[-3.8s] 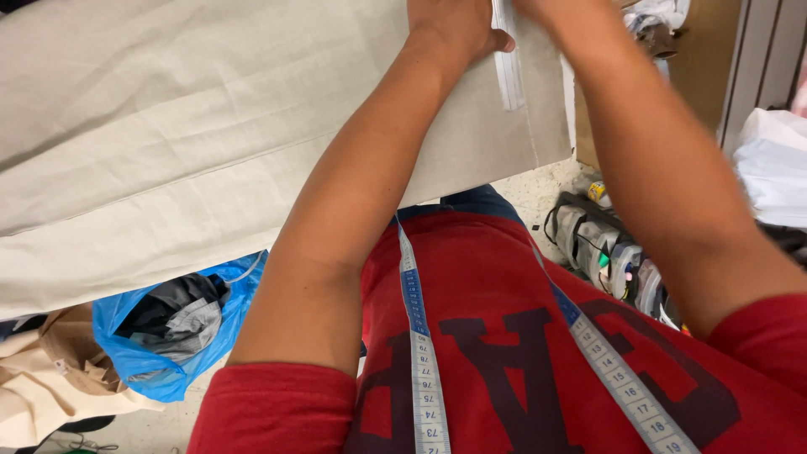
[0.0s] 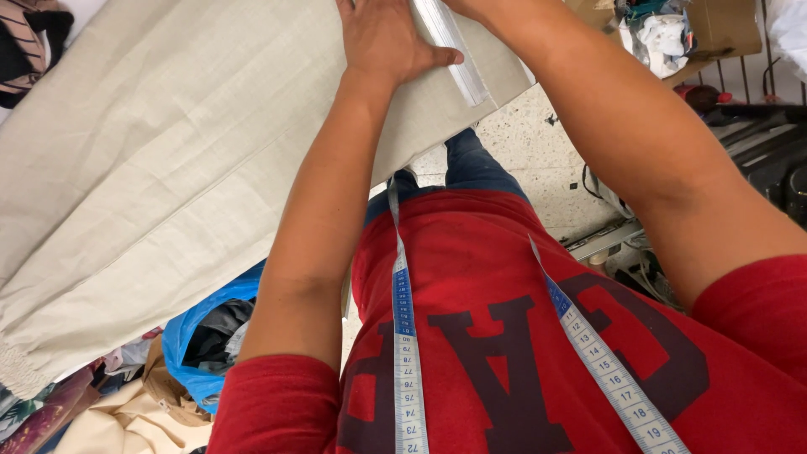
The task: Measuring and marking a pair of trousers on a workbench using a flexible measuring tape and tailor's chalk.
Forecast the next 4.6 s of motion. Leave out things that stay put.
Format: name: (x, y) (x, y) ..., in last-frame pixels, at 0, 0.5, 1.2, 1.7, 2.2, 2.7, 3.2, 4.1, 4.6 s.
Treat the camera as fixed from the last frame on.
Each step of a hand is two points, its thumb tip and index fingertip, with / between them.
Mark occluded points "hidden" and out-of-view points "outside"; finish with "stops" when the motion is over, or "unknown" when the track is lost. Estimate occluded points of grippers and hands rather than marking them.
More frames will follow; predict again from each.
white tailor's chalk: hidden hidden (573, 73) (554, 88) (536, 101) hidden hidden hidden hidden

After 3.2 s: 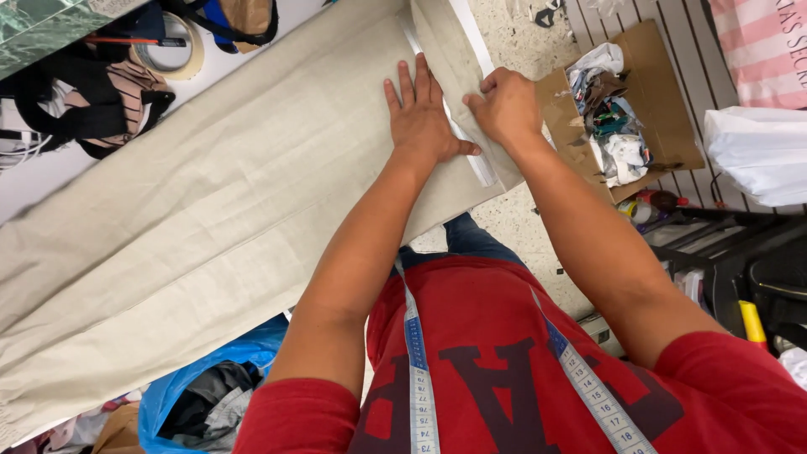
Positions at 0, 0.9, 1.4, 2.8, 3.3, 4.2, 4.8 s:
beige trousers: (252, 217) (238, 209) (241, 205) (250, 211) stops
white tailor's chalk: hidden hidden hidden (445, 45) (449, 50) (455, 59) (496, 153)
left hand: (478, 153)/(428, 69) (459, 146)/(431, 76) (454, 135)/(434, 58) (471, 135)/(426, 56) stops
right hand: (467, 99)/(484, 94) (472, 96)/(459, 81) (457, 111)/(433, 82) (445, 45)/(445, 30) (447, 42)/(446, 39) (454, 60)/(452, 44) (500, 155)/(492, 143)

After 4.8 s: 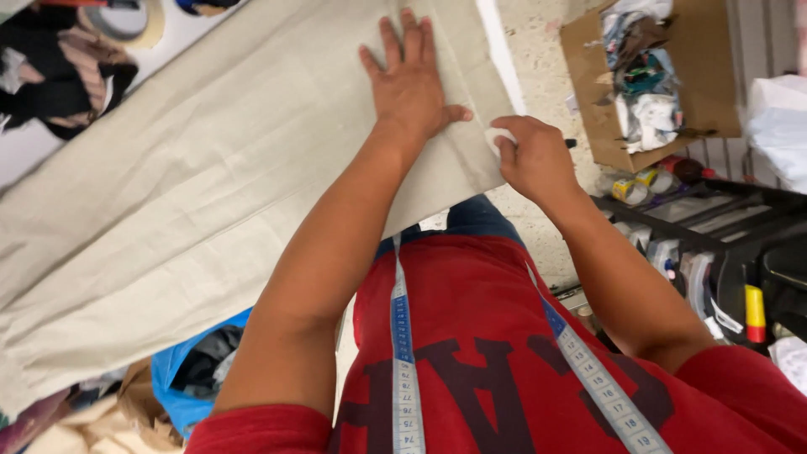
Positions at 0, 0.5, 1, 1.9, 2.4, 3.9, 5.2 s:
beige trousers: (246, 183) (235, 186) (227, 204) (226, 194) (227, 188) (227, 195) (221, 198)
white tailor's chalk: (499, 137) (497, 100) (494, 62) (493, 58) (492, 55) outside (539, 160)
left hand: (473, 117)/(424, 19) (474, 117)/(424, 21) (473, 119)/(429, 26) (494, 111)/(461, 25) (471, 128)/(425, 25) (470, 126)/(425, 27) (425, 70)/(417, 34)
right hand: (503, 140)/(497, 125) (471, 78)/(502, 53) (485, 77)/(479, 63) (466, 87)/(457, 90) (462, 18)/(480, 45) outside (521, 159)/(529, 153)

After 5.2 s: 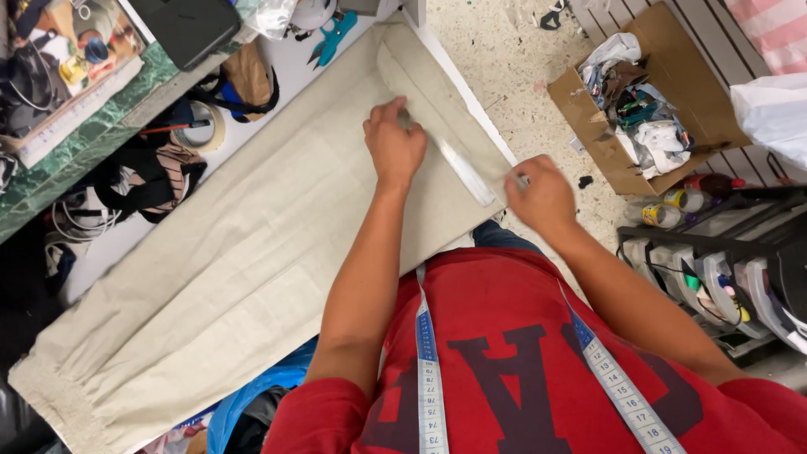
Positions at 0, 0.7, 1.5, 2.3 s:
beige trousers: (262, 250) (281, 248) stops
flat silver ruler: (441, 145) (432, 117) (451, 149) (451, 150)
left hand: (411, 131)/(401, 107) (457, 147)/(419, 100) (484, 194)/(453, 148) (484, 193)/(451, 149)
right hand: (506, 185)/(512, 179) (468, 190)/(482, 168) (483, 149)/(465, 140) (486, 146)/(466, 134)

